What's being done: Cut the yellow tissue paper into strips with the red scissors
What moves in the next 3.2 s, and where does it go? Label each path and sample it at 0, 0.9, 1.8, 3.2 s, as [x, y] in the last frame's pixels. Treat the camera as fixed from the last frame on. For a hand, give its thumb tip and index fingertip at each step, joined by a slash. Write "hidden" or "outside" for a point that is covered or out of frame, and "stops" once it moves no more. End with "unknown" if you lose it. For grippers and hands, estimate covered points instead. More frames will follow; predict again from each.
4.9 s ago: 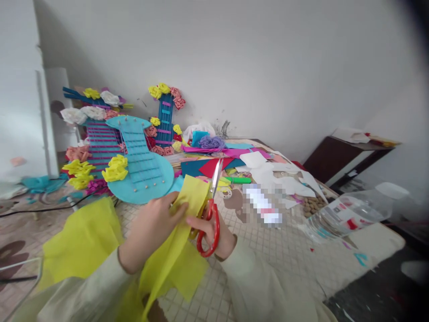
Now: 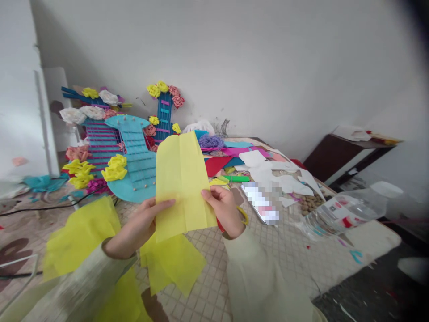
yellow tissue paper sheet: [182, 184] [192, 175] [191, 188] [146, 180]
red and yellow handled scissors: [241, 216] [241, 216] [241, 216] [217, 234]
left hand: [179, 200]/[182, 195] [183, 204]/[172, 180] [186, 208]/[189, 200] [150, 193]/[144, 167]
right hand: [201, 191]/[201, 196] [211, 185]/[208, 190] unknown

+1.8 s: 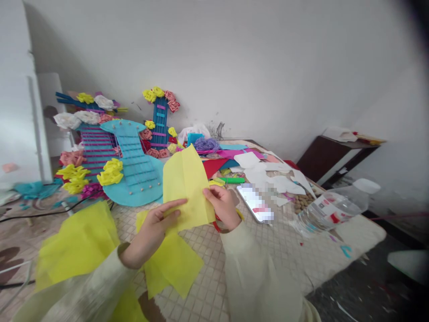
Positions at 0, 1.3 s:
yellow tissue paper sheet: [187, 190] [143, 183]
red and yellow handled scissors: [233, 217] [212, 233]
left hand: [182, 210]/[186, 202] [148, 194]/[141, 171]

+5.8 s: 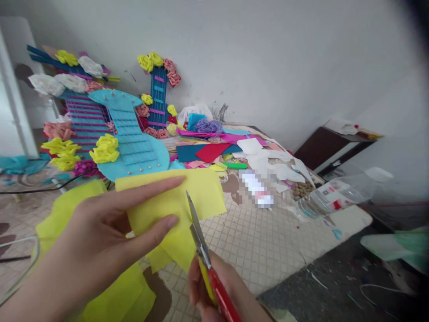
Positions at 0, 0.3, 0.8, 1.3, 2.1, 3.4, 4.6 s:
yellow tissue paper sheet: [174, 199] [175, 199] [174, 201] [174, 199] [179, 205] [183, 204] [186, 205]
left hand: [176, 213]/[180, 179] [177, 215]/[181, 180] [175, 216]/[181, 180] [179, 215]/[183, 177] [182, 224]/[187, 183] [185, 228]/[188, 181] [192, 229]/[189, 180]

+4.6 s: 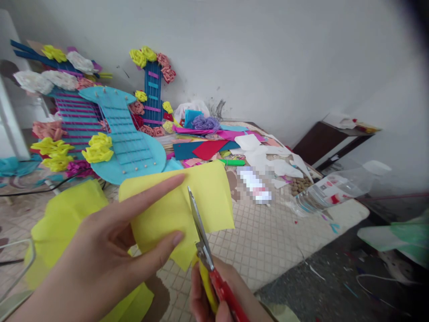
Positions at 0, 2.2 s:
yellow tissue paper sheet: [178, 205] [187, 215]
red and yellow handled scissors: [207, 258] [220, 265]
left hand: [184, 229]/[181, 178] [130, 162]/[147, 148]
right hand: [199, 256]/[196, 293] [208, 302]/[220, 303]

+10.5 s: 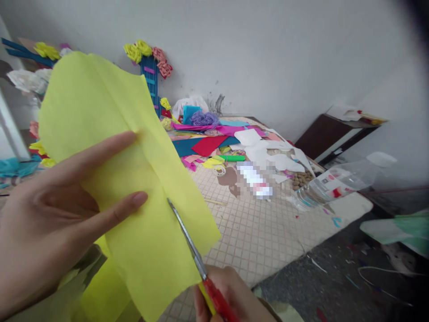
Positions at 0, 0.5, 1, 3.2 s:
yellow tissue paper sheet: [134, 179] [146, 188] [146, 189] hidden
red and yellow handled scissors: [202, 271] [204, 270] [207, 269] [226, 256]
left hand: [151, 193]/[126, 139] [154, 202]/[140, 149] [160, 203]/[150, 157] unknown

